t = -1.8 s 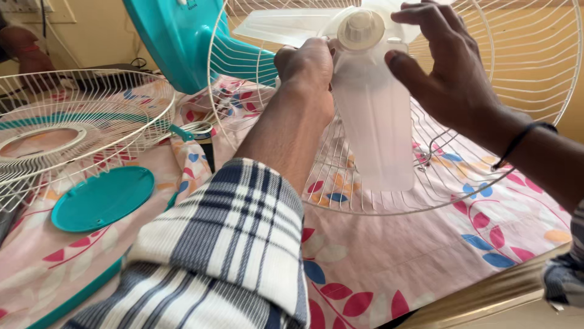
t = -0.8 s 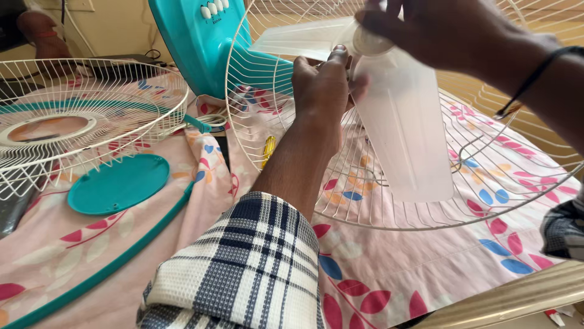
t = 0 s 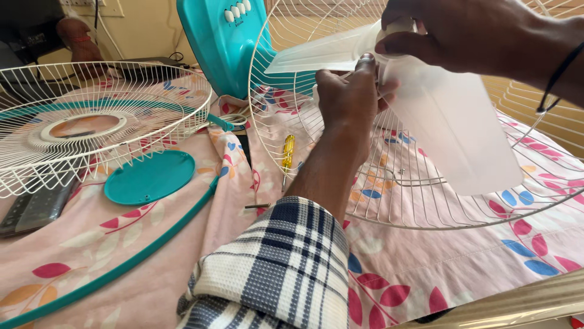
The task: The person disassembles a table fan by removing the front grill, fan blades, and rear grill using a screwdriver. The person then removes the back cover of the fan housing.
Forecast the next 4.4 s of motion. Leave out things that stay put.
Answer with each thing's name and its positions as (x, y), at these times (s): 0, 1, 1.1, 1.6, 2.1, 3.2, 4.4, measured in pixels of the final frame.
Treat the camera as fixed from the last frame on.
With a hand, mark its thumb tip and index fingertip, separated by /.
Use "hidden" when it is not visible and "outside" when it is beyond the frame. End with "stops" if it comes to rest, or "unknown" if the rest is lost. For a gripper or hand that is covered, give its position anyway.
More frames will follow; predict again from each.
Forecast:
translucent three-blade fan rotor: (409, 68) (420, 62) (396, 57) (400, 61) (389, 62) (395, 57) (431, 43)
white round blade cap nut: (396, 31) (406, 22) (403, 24) (399, 22) (384, 26) (390, 25) (418, 25)
left hand: (368, 56)/(353, 71) (361, 32)/(350, 47) (357, 30)/(334, 38) (361, 30)/(345, 47) (350, 33)/(339, 51) (354, 34)/(340, 40) (413, 30)/(400, 6)
right hand: (384, 48)/(395, 31) (386, 40)/(413, 21) (389, 45)/(417, 29) (381, 46)/(419, 30) (366, 36)/(409, 32) (373, 40)/(419, 26) (458, 12)/(474, 24)

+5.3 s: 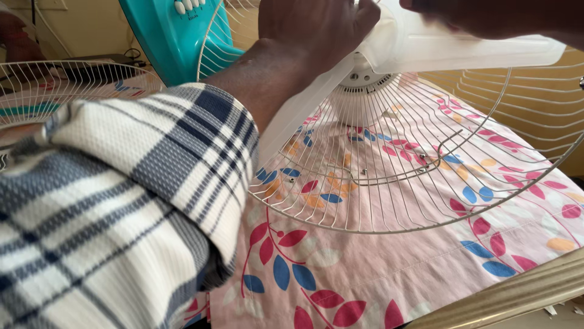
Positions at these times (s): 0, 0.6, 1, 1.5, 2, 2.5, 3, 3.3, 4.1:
translucent three-blade fan rotor: (383, 41) (383, 45) (380, 51) (377, 42) (382, 45) (373, 55) (370, 55) (368, 59) (368, 51)
left hand: (367, 2)/(349, 4) outside/(338, 16) outside/(335, 10) unknown
right hand: (415, 5)/(437, 24) (407, 12)/(433, 27) (407, 19)/(432, 38) (407, 16)/(430, 28) (404, 14)/(428, 28) (390, 34)/(427, 41) (387, 46)/(417, 53) (387, 45)/(417, 49) (389, 48)/(417, 64)

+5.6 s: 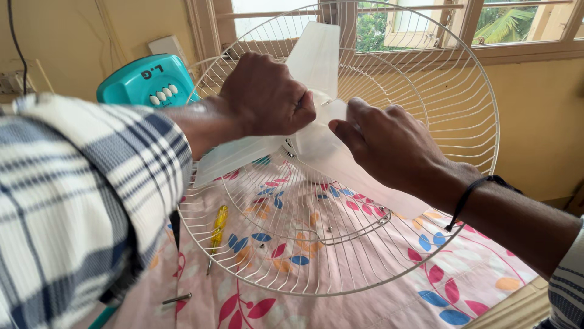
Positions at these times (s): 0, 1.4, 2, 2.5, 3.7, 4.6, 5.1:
left hand: (306, 95)/(278, 109) (312, 91)/(278, 120) (319, 89)/(283, 123) (308, 86)/(281, 117) (314, 86)/(283, 125) (318, 104)/(277, 111) (311, 80)/(288, 117)
right hand: (332, 125)/(355, 137) (335, 128)/(361, 141) (336, 126)/(361, 137) (336, 125)/(361, 137) (339, 122)/(363, 132) (340, 120)/(371, 127) (342, 119)/(370, 126)

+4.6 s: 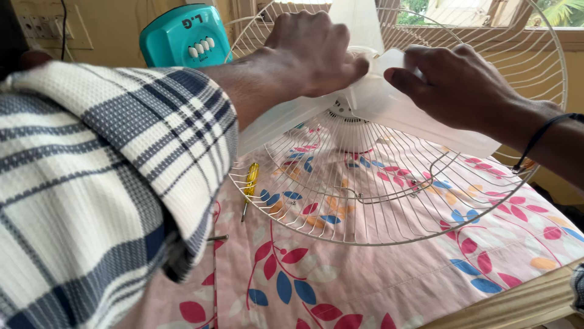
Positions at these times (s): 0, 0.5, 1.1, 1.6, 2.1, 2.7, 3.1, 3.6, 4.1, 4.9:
left hand: (366, 58)/(320, 65) (361, 31)/(331, 71) (365, 41)/(324, 67) (365, 36)/(329, 74) (371, 50)/(332, 58) (362, 69)/(348, 42) (365, 66)/(347, 33) (360, 64)/(356, 53) (365, 59)/(340, 58) (361, 67)/(353, 57)

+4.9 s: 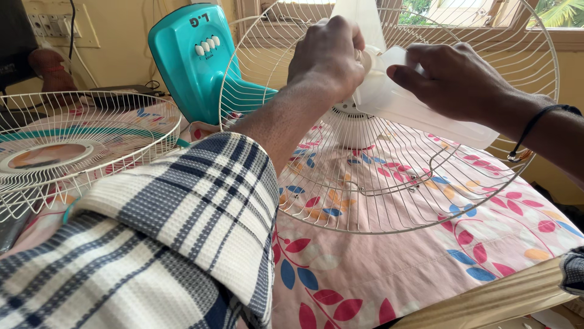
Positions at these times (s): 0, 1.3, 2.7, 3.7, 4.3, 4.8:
left hand: (363, 61)/(356, 52) (371, 47)/(338, 54) (362, 48)/(333, 47) (364, 56)/(339, 50) (367, 59)/(349, 51) (365, 56)/(344, 52)

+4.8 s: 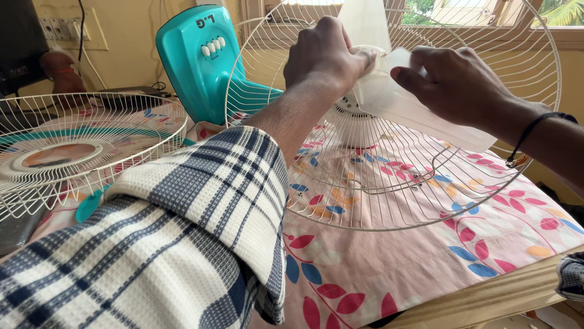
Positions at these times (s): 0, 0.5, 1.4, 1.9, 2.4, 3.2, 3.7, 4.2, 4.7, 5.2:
white round blade cap nut: (369, 58) (373, 58) (373, 58) (372, 57) hidden hidden hidden hidden (320, 201) hidden
left hand: (368, 56)/(347, 51) (375, 48)/(347, 36) (373, 46)/(348, 40) (375, 36)/(343, 34) (374, 41)/(352, 15) (372, 35)/(349, 11) (378, 50)/(364, 33) (365, 58)/(346, 28) (343, 71)/(340, 59) (348, 198)/(315, 182)

